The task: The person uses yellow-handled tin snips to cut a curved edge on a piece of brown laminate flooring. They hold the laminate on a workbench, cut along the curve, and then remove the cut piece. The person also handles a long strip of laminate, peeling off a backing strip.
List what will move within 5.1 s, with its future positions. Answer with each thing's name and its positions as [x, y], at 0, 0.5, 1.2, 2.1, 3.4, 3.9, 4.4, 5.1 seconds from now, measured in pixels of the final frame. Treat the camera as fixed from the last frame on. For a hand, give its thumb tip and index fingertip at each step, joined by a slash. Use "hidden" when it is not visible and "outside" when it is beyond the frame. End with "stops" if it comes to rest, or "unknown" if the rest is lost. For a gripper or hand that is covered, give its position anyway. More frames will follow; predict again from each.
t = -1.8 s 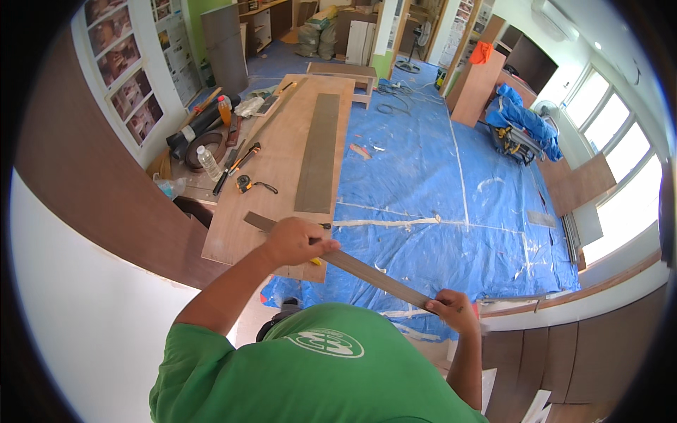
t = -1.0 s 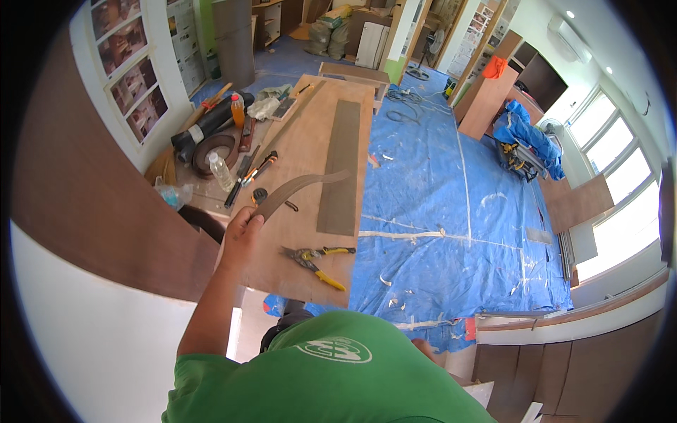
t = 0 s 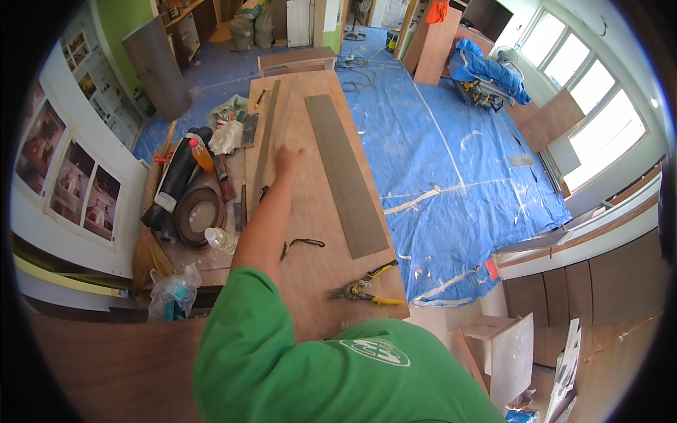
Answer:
narrow brown laminate strip: [279, 135] [298, 158] [298, 158] [302, 162] [287, 151] [278, 157] [280, 156] [291, 154]
left hand: [311, 150]/[299, 154] [396, 291]/[392, 300] [286, 406]/outside [332, 194]/[321, 198] [288, 194]/[282, 184] [268, 190]/[262, 186] [292, 198]/[290, 201] [349, 271]/[350, 267]
right hand: [441, 366]/[442, 368] [445, 349]/[447, 350] [449, 356]/[450, 359] [458, 353]/[456, 356] [457, 355]/[458, 357] [457, 354]/[458, 356] [461, 348]/[459, 356] [406, 274]/[411, 272]

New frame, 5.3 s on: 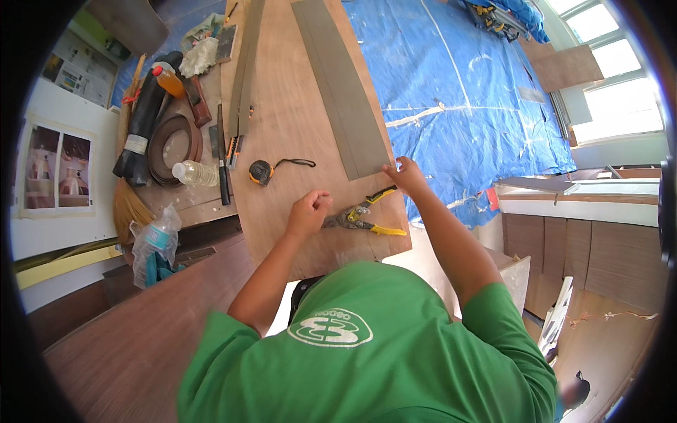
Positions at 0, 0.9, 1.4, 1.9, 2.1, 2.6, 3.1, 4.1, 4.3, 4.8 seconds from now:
wide brown laminate sheet: [341, 85] [395, 62] [539, 110] [381, 62] [348, 82] [332, 98] [338, 101] [352, 103] [357, 112] [358, 107]
yellow-handled tin snips: [361, 217] [361, 217] [361, 217] [361, 217] [361, 217] [357, 216] [362, 219] [400, 263] [410, 262] [412, 250]
left hand: [329, 200]/[326, 195] [325, 181]/[322, 174] [370, 103]/[375, 78] [330, 102]/[328, 116] [324, 108]/[325, 119] [325, 112]/[315, 113] [342, 180]/[323, 160] [352, 189]/[340, 158] [355, 200]/[343, 170] [362, 197]/[348, 169]
right hand: [386, 169]/[397, 162] [479, 117]/[477, 115] unknown

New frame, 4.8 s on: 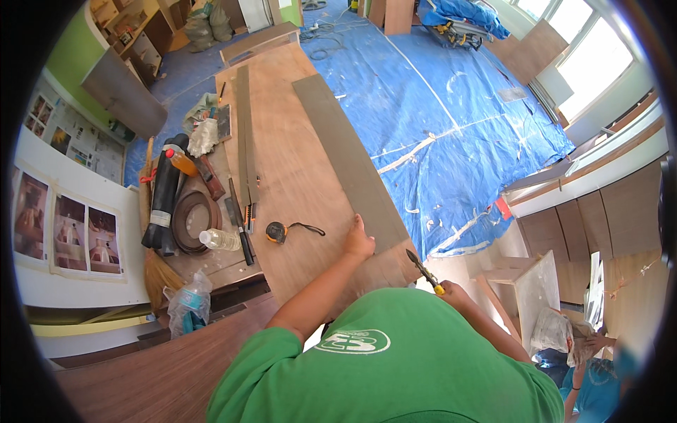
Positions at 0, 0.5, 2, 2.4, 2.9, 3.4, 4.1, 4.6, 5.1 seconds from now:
wide brown laminate sheet: [349, 159] [350, 154] [362, 158] [372, 173] [376, 186] [383, 195] [384, 197] [383, 202] [368, 218]
yellow-handled tin snips: [428, 275] [428, 277] [434, 263] [440, 259] [438, 256] [432, 259] [430, 257] [430, 259] [419, 275]
left hand: [372, 238]/[355, 215] [371, 231]/[354, 208] [389, 233]/[377, 206] [390, 238]/[379, 207] [391, 237]/[378, 208] [391, 231]/[384, 210] [393, 236]/[384, 209] [381, 219]/[371, 222] [375, 241]/[373, 243]
right hand: [428, 297]/[439, 295] [428, 299]/[438, 297] [431, 275]/[433, 289] [436, 266]/[436, 282] [433, 266]/[438, 279] [431, 267]/[431, 283] [429, 268]/[429, 282] [429, 272]/[431, 288] [422, 286]/[424, 303]

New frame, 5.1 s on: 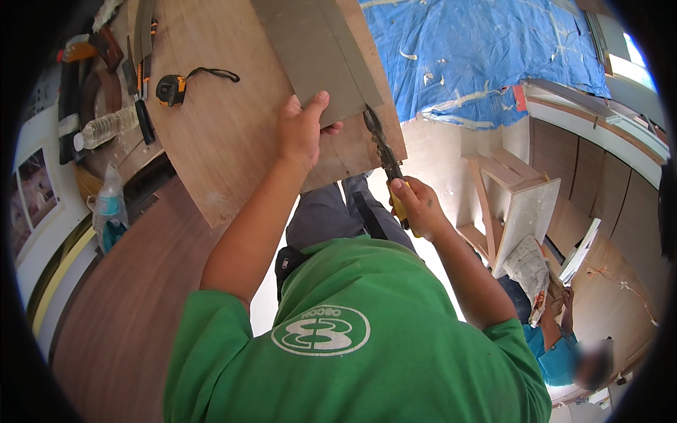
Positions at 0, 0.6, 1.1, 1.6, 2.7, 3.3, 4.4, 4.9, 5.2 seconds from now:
wide brown laminate sheet: [317, 51] [320, 61] [323, 64] [325, 65] [327, 67] [326, 66] [320, 67] stops
left hand: [325, 90]/[324, 92] [323, 103]/[320, 109] [344, 111]/[355, 118] [346, 112]/[357, 119] [349, 112]/[360, 119] [349, 112]/[359, 121] [325, 96]/[322, 86] stops
right hand: [394, 178]/[395, 199] [390, 185]/[383, 197] [392, 192]/[386, 198] [394, 191]/[385, 200] [393, 186]/[387, 201] [392, 188]/[384, 199] [390, 197]/[383, 210] stops

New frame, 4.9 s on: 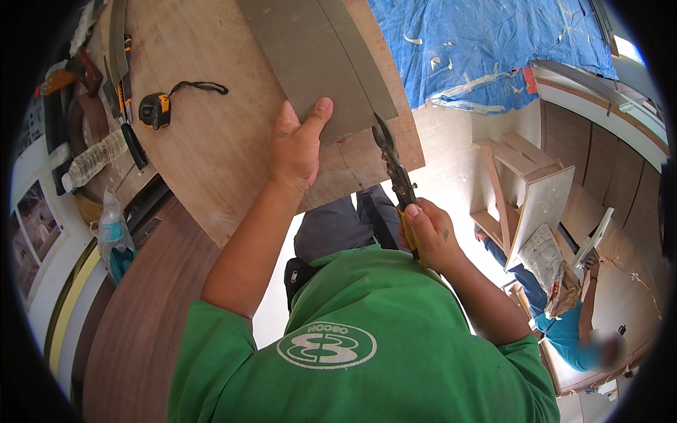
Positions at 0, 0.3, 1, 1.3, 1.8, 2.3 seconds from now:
left hand: [328, 99]/[320, 84] [328, 100]/[322, 84] [328, 103]/[322, 85] [329, 103]/[323, 86] [330, 106]/[324, 87] [326, 110]/[294, 102]

